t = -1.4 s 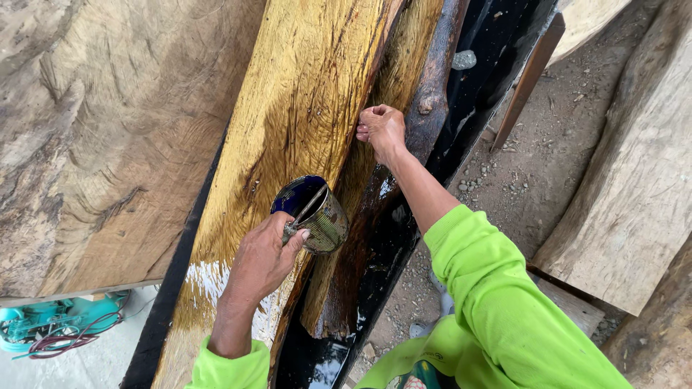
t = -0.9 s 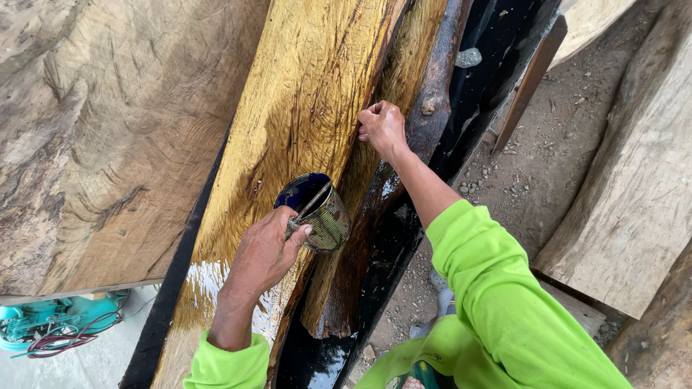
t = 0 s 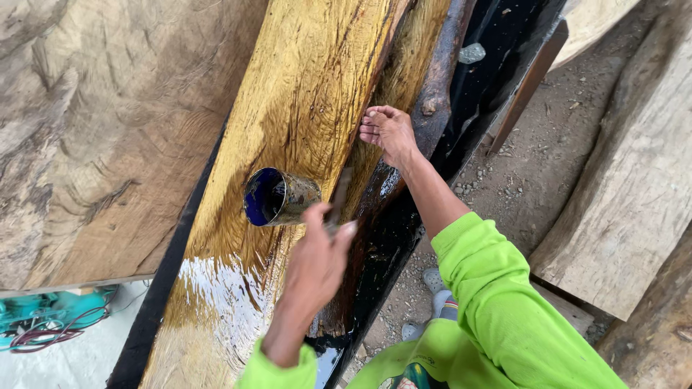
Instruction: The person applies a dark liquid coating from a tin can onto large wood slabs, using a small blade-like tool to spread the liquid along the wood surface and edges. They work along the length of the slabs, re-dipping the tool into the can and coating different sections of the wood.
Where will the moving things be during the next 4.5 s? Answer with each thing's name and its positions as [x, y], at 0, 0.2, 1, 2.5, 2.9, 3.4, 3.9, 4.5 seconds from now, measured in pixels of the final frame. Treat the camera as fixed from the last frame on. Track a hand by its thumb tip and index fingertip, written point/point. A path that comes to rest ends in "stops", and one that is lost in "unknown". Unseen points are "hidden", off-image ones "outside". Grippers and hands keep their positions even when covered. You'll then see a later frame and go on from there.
small metal blade tool: [338, 200] [350, 154] [365, 120] [370, 113] [355, 216] [372, 214] [284, 265] [254, 208]
small wood splinter: hidden hidden [371, 110] [394, 104] [478, 193] hidden hidden hidden
left hand: [340, 230]/[317, 213] [355, 180]/[340, 149] [365, 156]/[357, 134] [373, 149]/[365, 127] [352, 234]/[347, 213] [367, 237]/[364, 213] [285, 293]/[273, 269] [263, 235]/[234, 209]
right hand: [371, 109]/[367, 110] [370, 109]/[367, 107] [369, 107]/[365, 115] [396, 108]/[391, 118] [480, 196]/[478, 194] outside [494, 209]/[493, 197] [339, 312]/[339, 293]

